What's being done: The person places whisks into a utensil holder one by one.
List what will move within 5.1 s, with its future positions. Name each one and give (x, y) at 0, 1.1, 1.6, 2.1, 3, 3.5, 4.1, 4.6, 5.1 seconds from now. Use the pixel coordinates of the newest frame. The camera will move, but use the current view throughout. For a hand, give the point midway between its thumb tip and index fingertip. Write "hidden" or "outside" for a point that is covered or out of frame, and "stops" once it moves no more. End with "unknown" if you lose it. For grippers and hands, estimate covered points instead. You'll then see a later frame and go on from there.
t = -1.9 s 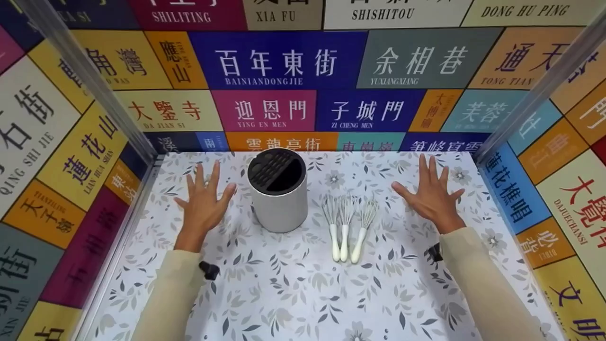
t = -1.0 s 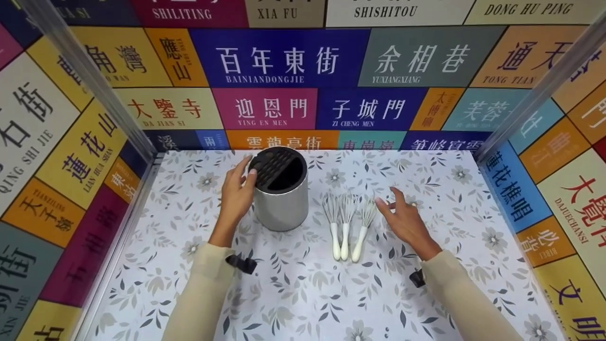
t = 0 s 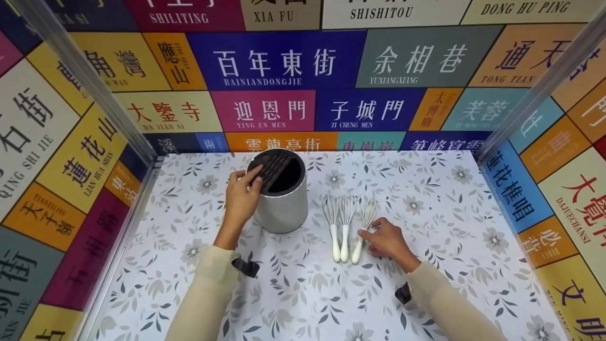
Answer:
white wire whisk: (363, 231) (363, 229) (362, 217) (357, 202) (335, 178) (309, 160) (279, 150) (274, 164) (271, 168)
right hand: (371, 224) (368, 226) (367, 212) (361, 199) (338, 179) (313, 163) (285, 154) (281, 168) (277, 170)

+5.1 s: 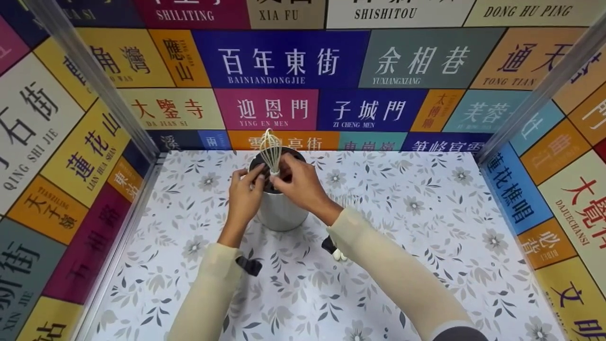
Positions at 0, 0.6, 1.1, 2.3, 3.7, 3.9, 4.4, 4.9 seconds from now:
white wire whisk: (344, 256) (344, 256) (344, 256) (344, 256) (344, 256) (344, 256) (344, 256) (346, 228)
right hand: (279, 167) (279, 167) (278, 166) (341, 160) (358, 201) (357, 205) (355, 211) (351, 216)

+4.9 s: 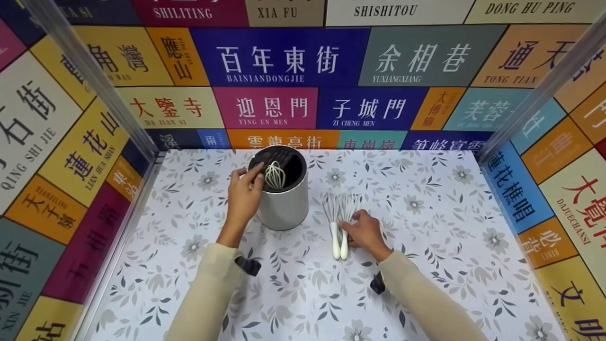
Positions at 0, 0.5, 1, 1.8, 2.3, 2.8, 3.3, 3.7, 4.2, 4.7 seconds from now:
white wire whisk: (346, 227) (346, 226) (346, 217) (343, 196) (337, 183) (327, 165) (312, 145) (302, 137) (291, 144) (288, 156)
right hand: (351, 215) (354, 216) (355, 205) (349, 187) (343, 175) (333, 157) (317, 137) (306, 129) (297, 137) (295, 144)

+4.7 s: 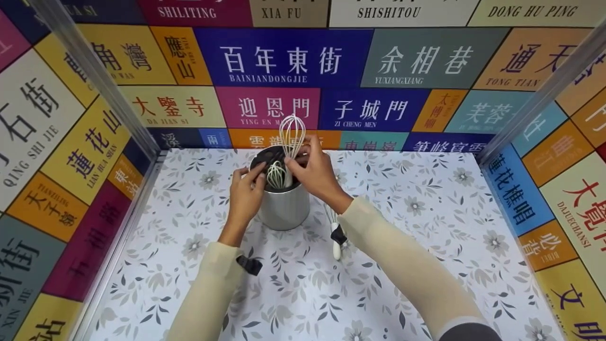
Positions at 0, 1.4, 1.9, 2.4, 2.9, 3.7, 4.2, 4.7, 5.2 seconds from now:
right hand: (297, 144) (299, 148) (319, 146) (343, 156) (346, 179) (342, 211) (341, 218) (342, 217) (344, 208)

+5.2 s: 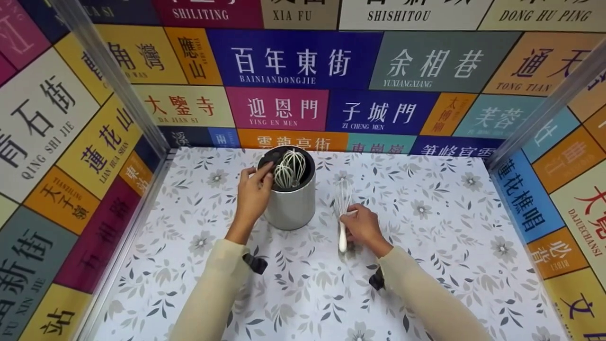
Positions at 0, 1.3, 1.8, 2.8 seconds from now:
white wire whisk: (343, 217) (342, 166) (333, 137) (305, 144)
right hand: (349, 209) (348, 159) (339, 132) (313, 139)

